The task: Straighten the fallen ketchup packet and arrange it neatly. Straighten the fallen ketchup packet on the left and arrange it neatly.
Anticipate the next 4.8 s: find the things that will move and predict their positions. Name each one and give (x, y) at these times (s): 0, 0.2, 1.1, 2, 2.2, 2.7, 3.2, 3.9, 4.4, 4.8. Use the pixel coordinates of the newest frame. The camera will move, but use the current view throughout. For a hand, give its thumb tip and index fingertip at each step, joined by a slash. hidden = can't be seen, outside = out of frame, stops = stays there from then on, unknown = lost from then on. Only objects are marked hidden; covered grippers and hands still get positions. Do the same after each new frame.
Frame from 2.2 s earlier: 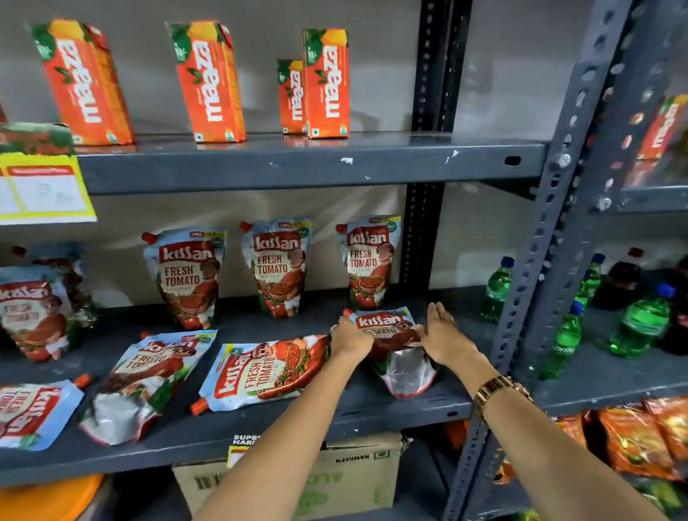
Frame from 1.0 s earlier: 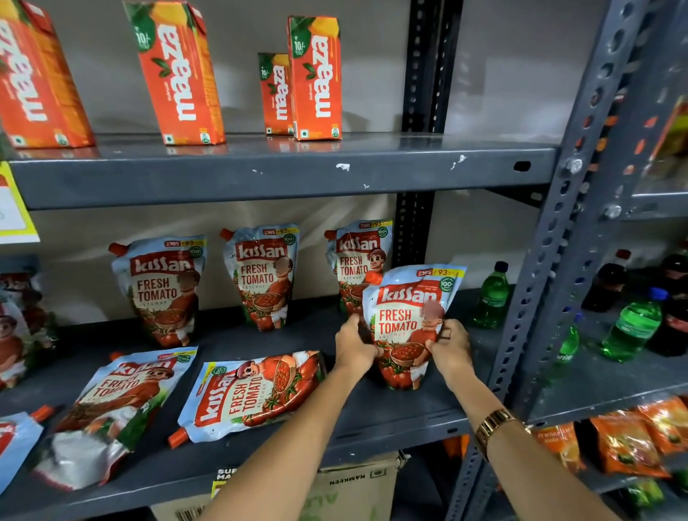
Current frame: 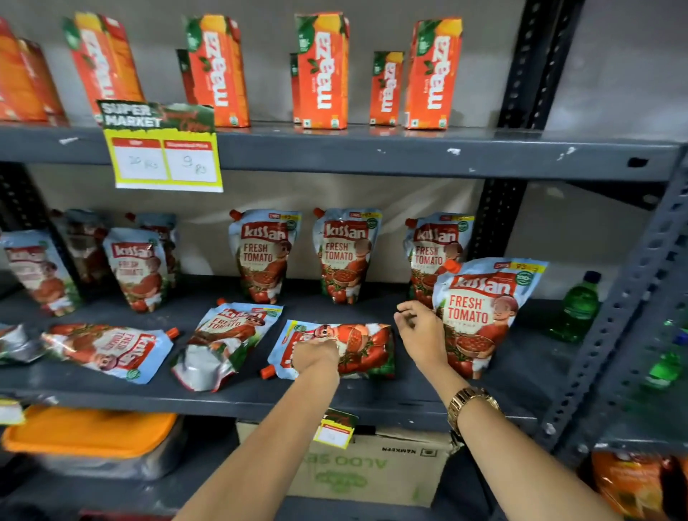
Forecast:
large Kissan ketchup pouch: (335, 350) (329, 349) (337, 356) (320, 310) (321, 312) (328, 311) stops
large Kissan ketchup pouch: (226, 343) (226, 343) (226, 343) (226, 343) (226, 343) (226, 343) (223, 342) (216, 324) (198, 301) (194, 300)
left hand: (325, 342)/(312, 348) (330, 355)/(306, 364) (321, 349)/(306, 350) (292, 319)/(287, 300) (285, 318)/(281, 303) (199, 335)/(201, 321) (189, 327)/(193, 326) (194, 336)/(192, 325) (179, 336)/(170, 314) (172, 341)/(169, 319)
right hand: (397, 316)/(398, 309) (376, 320)/(376, 316) (361, 343)/(369, 353) (336, 333)/(343, 310) (347, 348)/(351, 318) (316, 357)/(314, 353) (253, 338)/(255, 339) (236, 331)/(229, 323) (216, 324)/(220, 306) (215, 328)/(229, 317)

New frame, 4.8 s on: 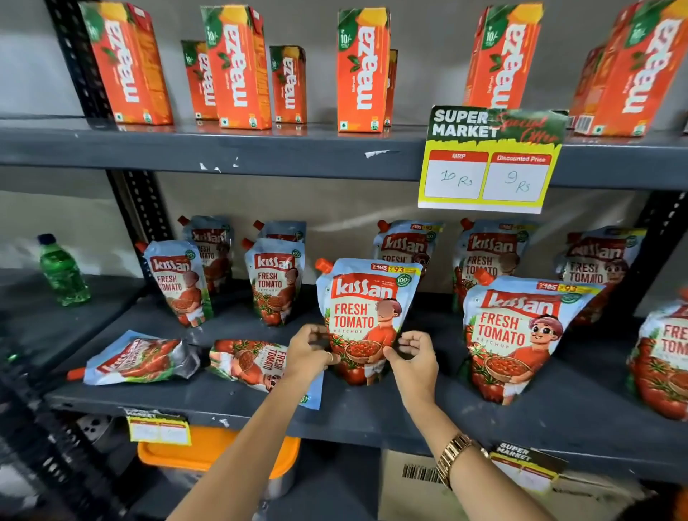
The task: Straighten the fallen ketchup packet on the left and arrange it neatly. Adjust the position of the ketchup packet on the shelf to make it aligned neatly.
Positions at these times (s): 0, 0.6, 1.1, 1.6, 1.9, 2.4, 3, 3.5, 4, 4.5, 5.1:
small Kissan ketchup pouch: (261, 366) (261, 366) (261, 366) (267, 363) (259, 364) (259, 369) (245, 337) (218, 329) (202, 323) stops
left hand: (336, 361)/(328, 337) (262, 368)/(259, 358) (225, 360)/(213, 348) (223, 354)/(222, 334) (225, 368)/(209, 368) (230, 368)/(225, 379) (219, 370)/(214, 355) (213, 359)/(202, 344) (157, 353)/(165, 347) (68, 365)/(64, 368) (128, 370)/(121, 376)
right hand: (384, 350)/(400, 339) (361, 362)/(364, 351) (300, 393)/(302, 380) (276, 396)/(275, 374) (298, 377)/(279, 360) (288, 375)/(317, 367) (282, 331)/(287, 321) (257, 327)/(253, 324) (259, 321)/(258, 312) (138, 311)/(131, 301) (156, 346)/(171, 338)

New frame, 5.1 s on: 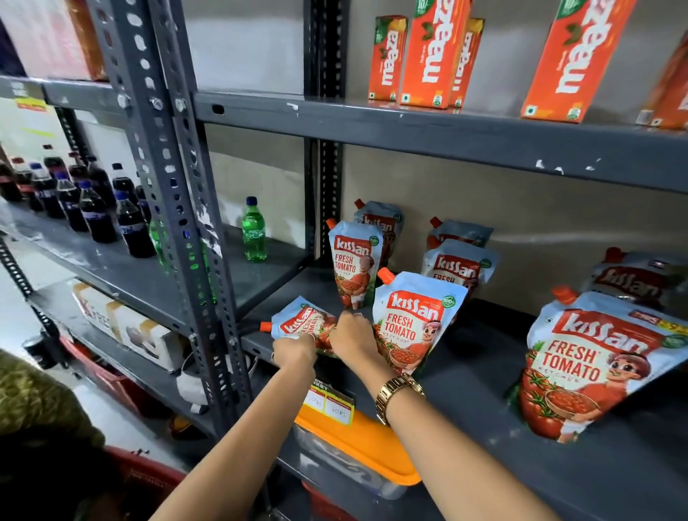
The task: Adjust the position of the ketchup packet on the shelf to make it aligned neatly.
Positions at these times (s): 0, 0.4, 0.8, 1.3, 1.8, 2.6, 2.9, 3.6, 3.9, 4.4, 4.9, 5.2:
small Kissan ketchup pouch: (413, 322) (413, 322) (413, 322) (413, 322) (413, 322) (413, 322) (413, 322) (413, 322) (413, 322) (413, 327) (424, 340) (425, 344)
small Kissan ketchup pouch: (304, 325) (307, 334) (307, 334) (291, 287) (280, 293) (294, 296) (317, 302) (319, 307) stops
left hand: (307, 337)/(296, 339) (285, 329)/(279, 328) (280, 330)/(281, 329) (263, 289)/(260, 281) (254, 294)/(260, 300) (275, 303)/(270, 304) (299, 310)/(294, 315) (307, 322)/(306, 326) (343, 329)/(350, 335) (393, 355)/(377, 340) (402, 369)/(388, 351) (401, 368)/(388, 356)
right hand: (339, 325)/(347, 319) (314, 328)/(323, 330) (314, 337)/(326, 339) (299, 321)/(309, 301) (284, 332)/(293, 318) (309, 326)/(305, 330) (335, 332)/(332, 331) (382, 350)/(383, 345) (425, 353)/(431, 349) (409, 368)/(414, 355) (422, 388)/(430, 375) (473, 394)/(476, 369)

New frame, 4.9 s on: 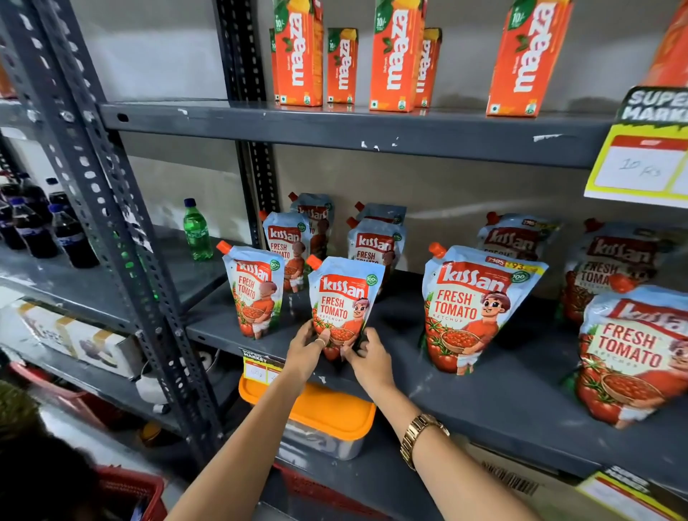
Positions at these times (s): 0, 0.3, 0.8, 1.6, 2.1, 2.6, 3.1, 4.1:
large Kissan ketchup pouch: (634, 354) (634, 354) (634, 354) (634, 354) (634, 354) (634, 354) (618, 350) (656, 375)
large Kissan ketchup pouch: (472, 308) (472, 308) (472, 308) (474, 317) (511, 341) (528, 344) stops
left hand: (327, 333)/(318, 321) (322, 330)/(314, 323) (391, 322)/(391, 319) (450, 347)/(439, 329) (477, 378)/(461, 351) (481, 380)/(470, 361) (585, 386)/(574, 366) (636, 429)/(603, 385)
right hand: (344, 346)/(352, 335) (384, 344)/(387, 324) (476, 353)/(480, 335) (480, 361)/(492, 351) (519, 391)/(531, 378) (582, 388)/(583, 384) (673, 396)/(686, 393) outside

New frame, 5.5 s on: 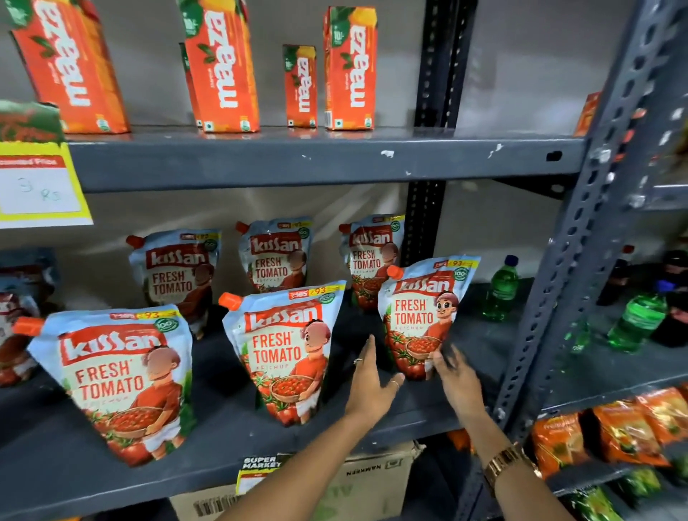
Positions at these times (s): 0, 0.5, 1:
large Kissan ketchup pouch: (421, 316) (423, 317) (407, 322)
left hand: (404, 375)/(369, 335) (408, 369)/(382, 347) (391, 382)/(370, 355)
right hand: (434, 353)/(448, 344) (432, 353)/(434, 348) (417, 358)/(423, 355)

